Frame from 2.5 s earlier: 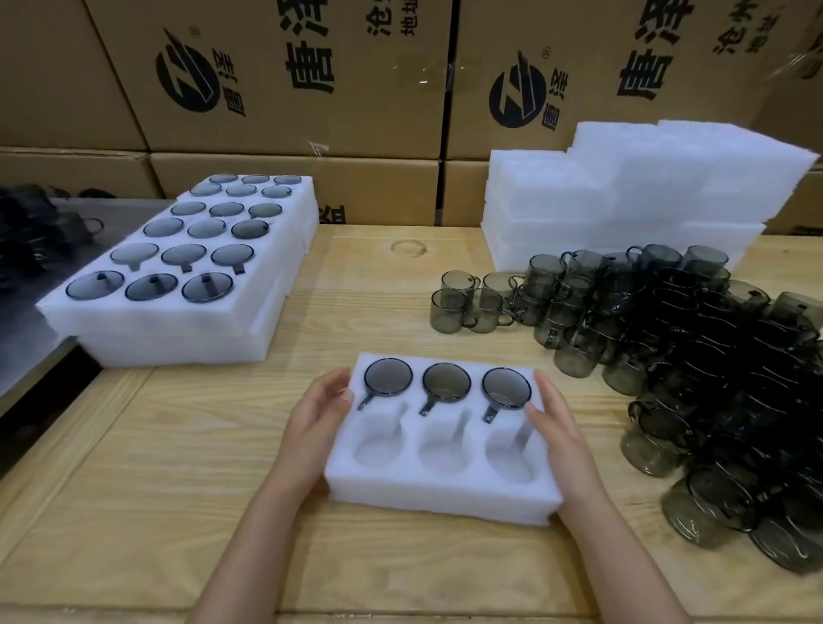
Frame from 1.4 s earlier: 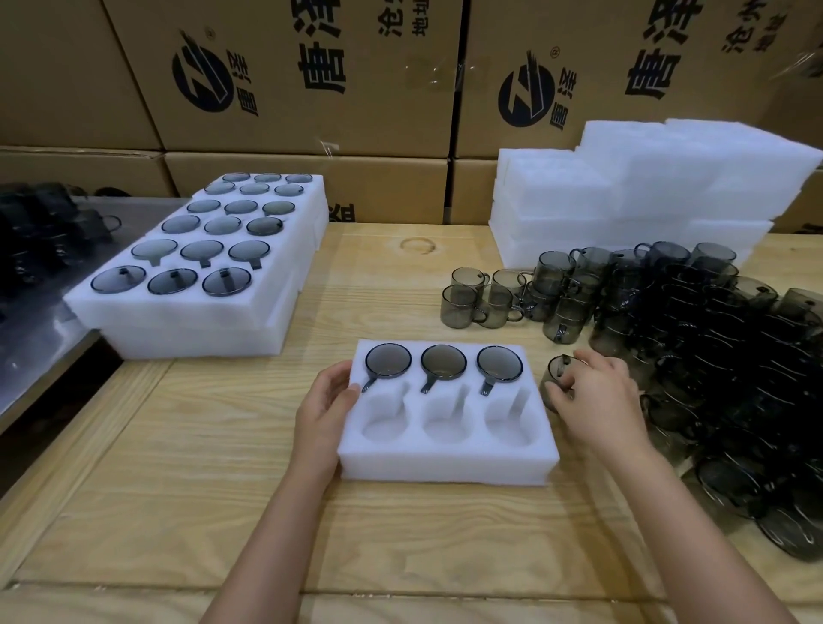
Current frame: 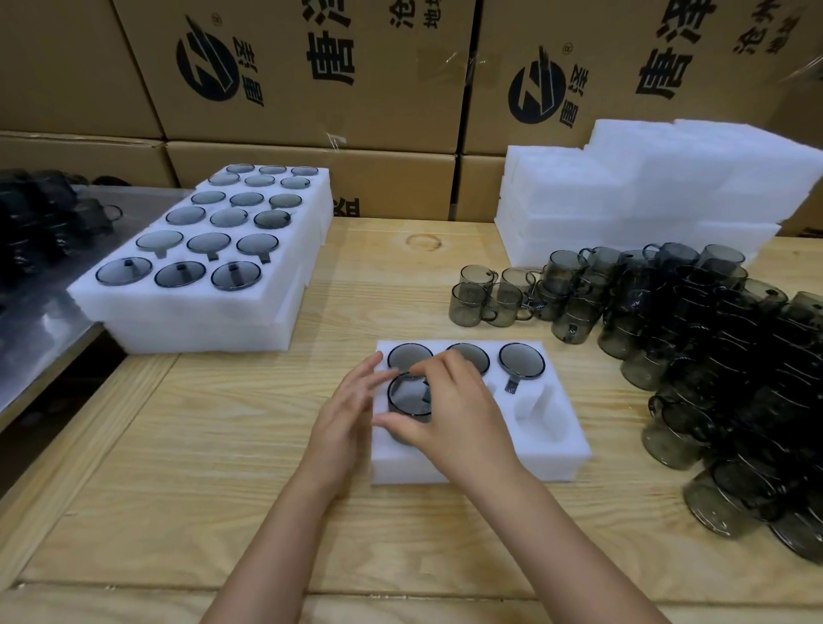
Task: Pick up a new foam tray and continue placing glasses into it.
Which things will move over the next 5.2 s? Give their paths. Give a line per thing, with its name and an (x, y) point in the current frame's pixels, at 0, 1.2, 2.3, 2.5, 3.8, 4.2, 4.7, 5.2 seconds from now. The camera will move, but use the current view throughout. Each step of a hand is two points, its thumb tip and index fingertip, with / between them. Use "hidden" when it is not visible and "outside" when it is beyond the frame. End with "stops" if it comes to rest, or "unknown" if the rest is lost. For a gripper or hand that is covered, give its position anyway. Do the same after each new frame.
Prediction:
smoky glass mug: (411, 403) hidden (457, 418) stops
smoky glass mug: (586, 297) (586, 297) (586, 337) (549, 335) (497, 398) (487, 408) (492, 418) hidden
left hand: (379, 383)/(400, 375) (449, 363)/(438, 327) (418, 338)/(408, 300) (490, 378)/(484, 314) (500, 437)/(482, 355) (458, 388)/(470, 335) (514, 326)/(517, 310) (520, 372)/(526, 354)
right hand: (370, 413)/(408, 364) (458, 323)/(433, 326) (574, 340)/(589, 346) (532, 315)/(545, 322) (471, 410)/(462, 355) (460, 430)/(457, 371) (478, 353)/(463, 346) (441, 408)/(438, 342)

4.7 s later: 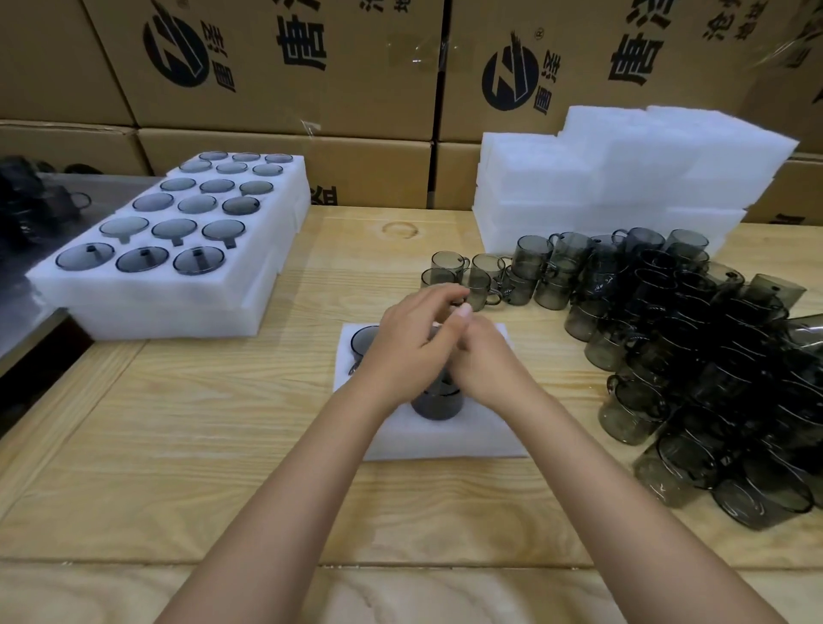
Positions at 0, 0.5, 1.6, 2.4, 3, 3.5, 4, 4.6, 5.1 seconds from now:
white foam tray: (431, 391) (431, 391) (431, 391) (431, 391) (431, 391) (431, 391) (431, 391) (431, 391) (405, 366)
smoky glass mug: (437, 394) hidden (435, 376) stops
smoky glass mug: hidden hidden (653, 357) (475, 366) (485, 362) (489, 373) (491, 379) (432, 283) (384, 203)
left hand: (464, 305)/(472, 292) (477, 353)/(486, 336) (441, 368)/(429, 369) (470, 376)/(476, 312) (515, 388)/(497, 316) (526, 394)/(487, 340) (514, 389)/(487, 345) (515, 427)/(505, 332) (439, 431)/(439, 375)
right hand: (435, 334)/(422, 328) (404, 389)/(401, 325) (668, 361)/(659, 349) (508, 358)/(491, 349) (505, 346)/(501, 323) (499, 344)/(482, 343) (503, 346)/(487, 350) (451, 377)/(454, 317) (474, 368)/(480, 337)

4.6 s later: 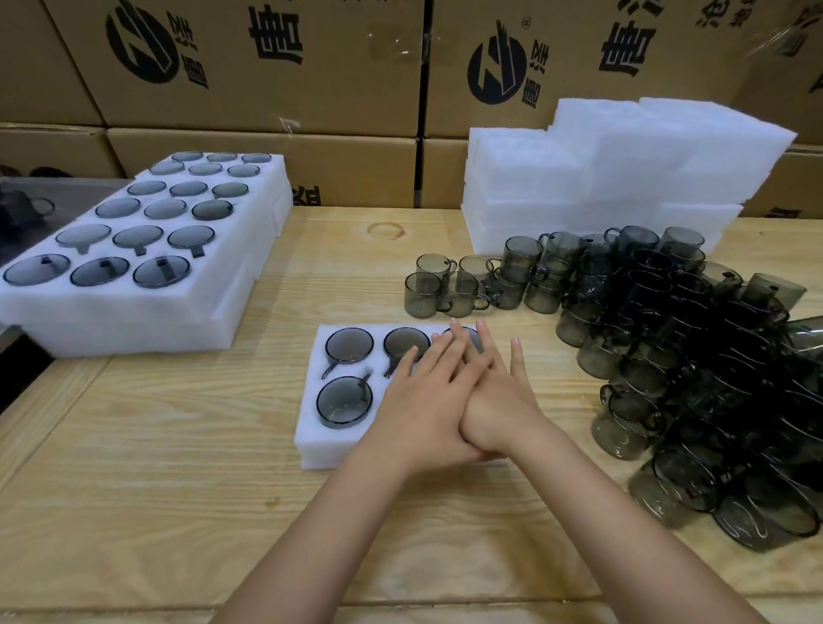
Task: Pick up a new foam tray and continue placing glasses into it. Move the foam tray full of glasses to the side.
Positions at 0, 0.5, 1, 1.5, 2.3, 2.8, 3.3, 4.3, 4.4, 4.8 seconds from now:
white foam tray: (404, 394) (382, 387) (324, 330) (331, 263) (332, 208) stops
white foam tray: (525, 163) (525, 163) (525, 163) (525, 163) (525, 163) (524, 159) (351, 170) (410, 408) (418, 408) (422, 409)
smoky glass mug: (419, 286) (367, 204) stops
left hand: (502, 445)/(491, 343) (423, 448)/(422, 389) (362, 373)/(361, 327) (356, 287)/(353, 253) (351, 229)/(350, 202) (495, 188)/(506, 163) (423, 244)/(417, 232) (328, 358)/(327, 318) (335, 356)/(331, 317) (318, 337)/(332, 317)
right hand: (436, 391)/(438, 326) (458, 382)/(465, 347) (396, 345)/(417, 312) (385, 355)/(405, 315) (372, 348)/(380, 368) unknown

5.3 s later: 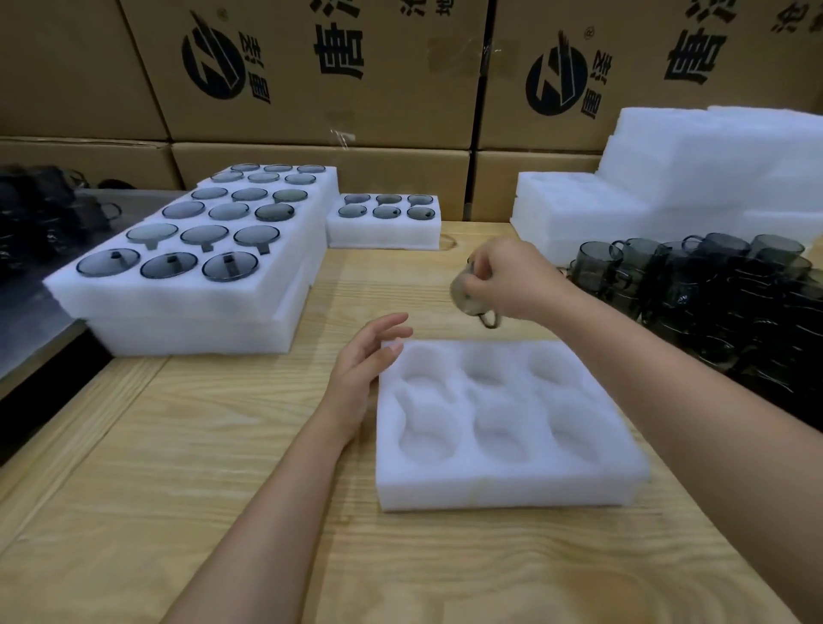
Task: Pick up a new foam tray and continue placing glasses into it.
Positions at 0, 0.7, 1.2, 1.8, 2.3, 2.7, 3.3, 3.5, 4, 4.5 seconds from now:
white foam tray: (502, 419) (500, 429) (508, 420) (513, 419) (513, 418) (507, 417) (507, 415) (506, 415) (493, 416) (487, 405)
smoky glass mug: (473, 292) (429, 364) (431, 362) stops
smoky glass mug: (593, 264) (593, 264) (593, 264) (591, 264) (553, 259) (493, 337) (493, 354) (494, 353) (485, 349) (476, 345)
left hand: (398, 347)/(407, 320) (403, 344)/(418, 331) (399, 366)/(392, 315) (415, 351)/(417, 324) (419, 358)/(418, 325) (423, 355)/(413, 321) (415, 353)/(414, 325) (417, 352)/(416, 325) (414, 353)/(416, 327) (396, 350)/(393, 320)
right hand: (473, 276)/(490, 291) (399, 365)/(403, 332) (376, 344)/(380, 312) (586, 268)/(612, 248) (548, 259)/(553, 269) (478, 338)/(490, 304) (478, 371)/(461, 323) (463, 350)/(464, 316) (433, 340)/(436, 320) (576, 298)/(577, 289)

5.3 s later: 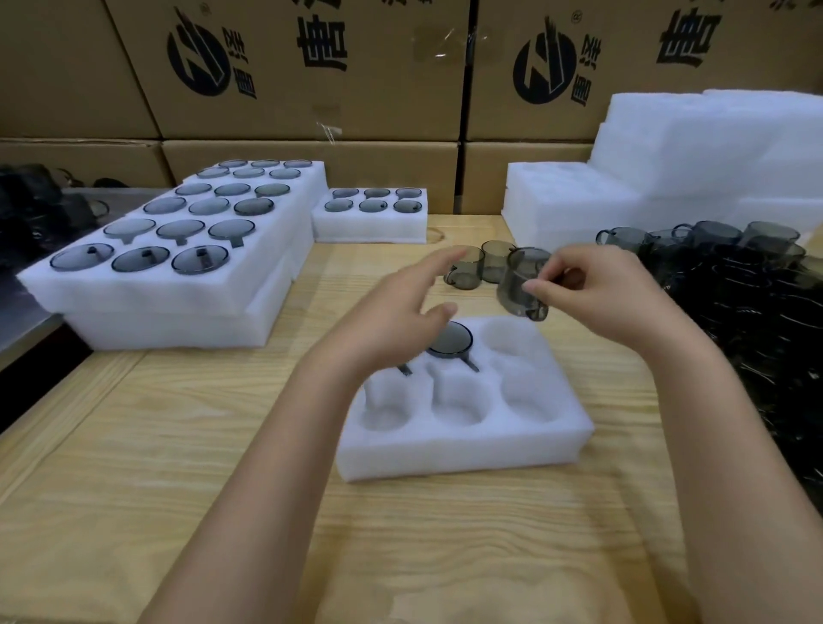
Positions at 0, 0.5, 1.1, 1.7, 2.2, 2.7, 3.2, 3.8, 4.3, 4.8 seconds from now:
smoky glass mug: (525, 283) (516, 327) (494, 338) (493, 334) (506, 332) stops
smoky glass mug: (523, 278) (523, 278) (523, 278) (523, 278) (521, 278) (520, 270) (358, 314) (350, 325) (383, 376) (382, 380)
left hand: (452, 297)/(470, 242) (500, 309)/(504, 288) (478, 336)/(475, 343) (369, 346)/(364, 317) (363, 334)/(365, 312) (363, 335)/(363, 315) (335, 302)/(354, 285) (388, 346)/(335, 287) (337, 324)/(357, 310) (357, 336)/(366, 317)
right hand: (523, 283)/(539, 296) (522, 320)/(533, 328) (483, 302)/(467, 296) (464, 321)/(469, 303) (536, 283)/(537, 277) (527, 281)/(539, 286) (363, 325)/(380, 324) (327, 319)/(351, 277) (382, 390)/(355, 336) (379, 403)/(343, 345)

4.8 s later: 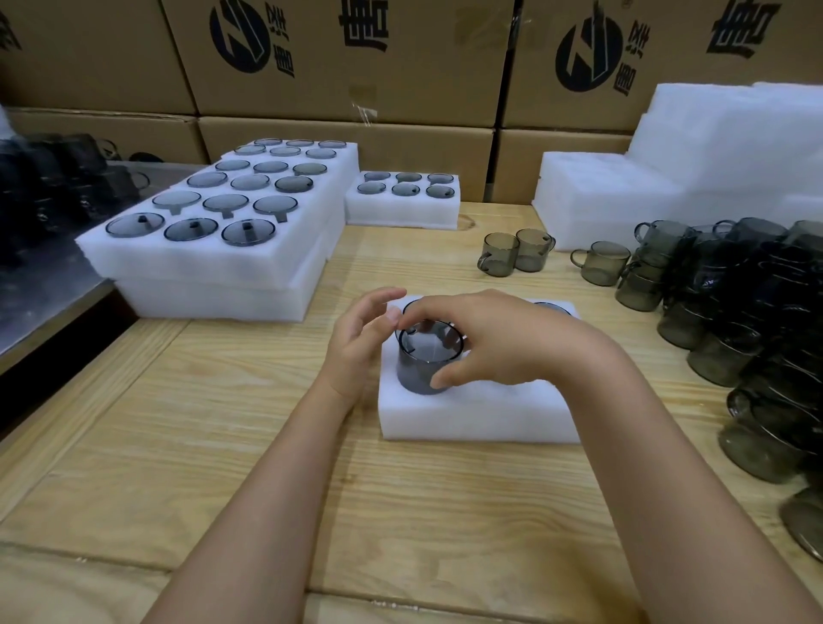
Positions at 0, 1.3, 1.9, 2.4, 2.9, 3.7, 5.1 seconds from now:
smoky glass mug: (499, 253) (499, 253) (499, 253) (496, 254) (521, 282) (501, 351) (503, 355)
left hand: (405, 312)/(410, 296) (454, 332)/(474, 317) (460, 347)/(483, 316) (457, 347)/(476, 304) (525, 336)/(468, 231) (523, 390)/(500, 279) (515, 331)/(495, 300)
right hand: (426, 378)/(391, 320) (386, 362)/(388, 310) (531, 253)/(515, 250) (512, 260)/(505, 246) (523, 272)/(524, 259) (470, 356)/(472, 315) (471, 308)/(454, 305)

